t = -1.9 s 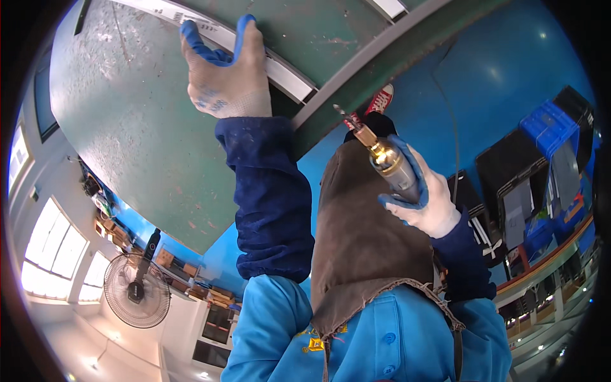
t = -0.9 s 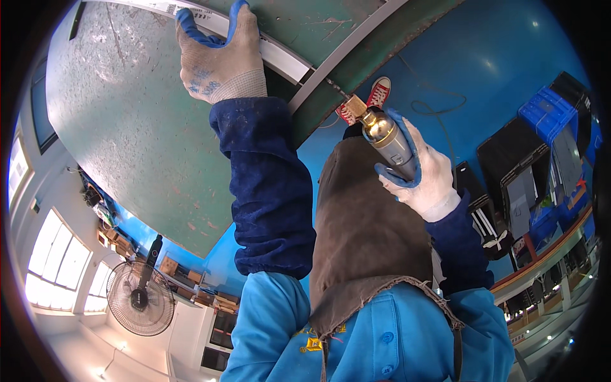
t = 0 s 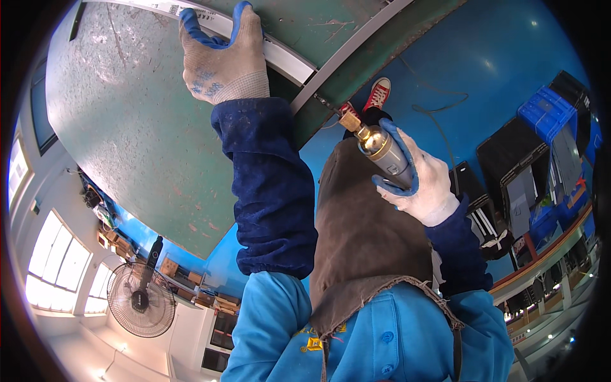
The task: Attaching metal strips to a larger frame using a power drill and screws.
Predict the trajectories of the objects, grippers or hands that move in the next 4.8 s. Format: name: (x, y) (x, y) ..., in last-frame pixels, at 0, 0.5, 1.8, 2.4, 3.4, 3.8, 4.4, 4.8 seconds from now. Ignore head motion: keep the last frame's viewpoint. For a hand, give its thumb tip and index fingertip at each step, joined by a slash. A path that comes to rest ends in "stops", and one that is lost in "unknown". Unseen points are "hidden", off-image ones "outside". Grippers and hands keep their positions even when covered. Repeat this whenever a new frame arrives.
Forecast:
silver and brass power drill: (379, 151) (376, 150) (441, 102) (438, 97) (449, 93) (449, 88) (494, 60) (491, 52)
left hand: (251, 8)/(197, 20) (255, 6)/(199, 18) outside outside outside outside outside outside
right hand: (382, 189)/(391, 130) (376, 184)/(389, 131) (440, 144)/(446, 82) (436, 137)/(448, 76) (451, 132)/(453, 78) (448, 131)/(457, 72) (487, 99)/(499, 49) (496, 88)/(489, 43)

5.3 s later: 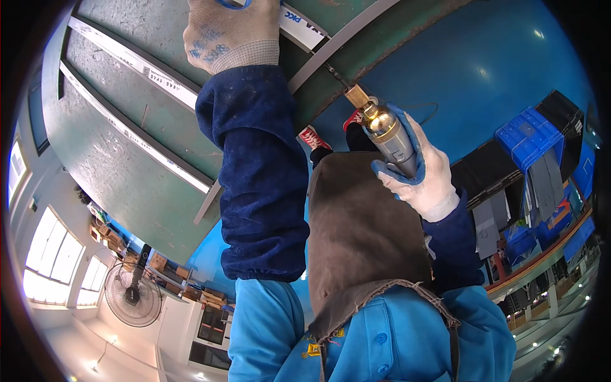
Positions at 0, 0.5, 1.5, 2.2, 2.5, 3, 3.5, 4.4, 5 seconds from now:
silver and brass power drill: (386, 132) (401, 123) (449, 96) (459, 79) (454, 80) (440, 86) (458, 73) (299, 211) (281, 212)
left hand: outside outside outside outside outside outside outside (130, 108)/(113, 115) (138, 106)/(122, 111)
right hand: (378, 171)/(396, 117) (391, 166)/(412, 110) (435, 141)/(456, 89) (460, 123)/(479, 64) (460, 125)/(474, 70) (445, 132)/(459, 77) (458, 117)/(475, 63) (302, 240)/(304, 195) (281, 244)/(289, 198)

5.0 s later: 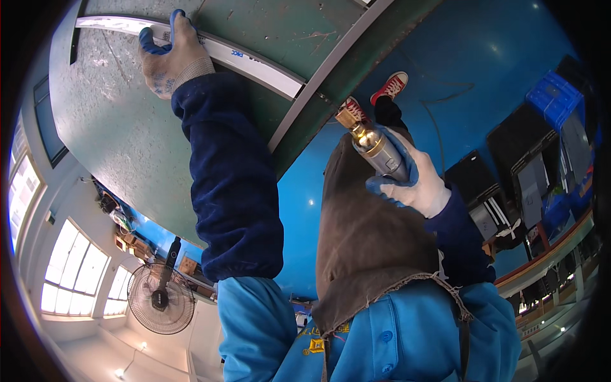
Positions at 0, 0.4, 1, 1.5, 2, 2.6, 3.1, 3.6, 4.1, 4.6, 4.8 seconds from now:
silver and brass power drill: (374, 148) (376, 144) (377, 137) (369, 148) (365, 147) (367, 153) (420, 99) (425, 98) (426, 96) (433, 95) (435, 85)
left hand: (183, 15)/(155, 35) (181, 16)/(156, 35) (182, 13)/(159, 32) (178, 15)/(155, 34) (178, 16)/(156, 35) (174, 16)/(153, 37) outside outside outside stops
right hand: (376, 192)/(383, 130) (379, 185)/(387, 124) (377, 177)/(387, 117) (378, 190)/(386, 131) (371, 186)/(378, 131) (373, 192)/(383, 134) (416, 147)/(433, 85) (424, 139)/(440, 79) (427, 132)/(438, 73) (434, 136)/(448, 74) (435, 130)/(447, 66)

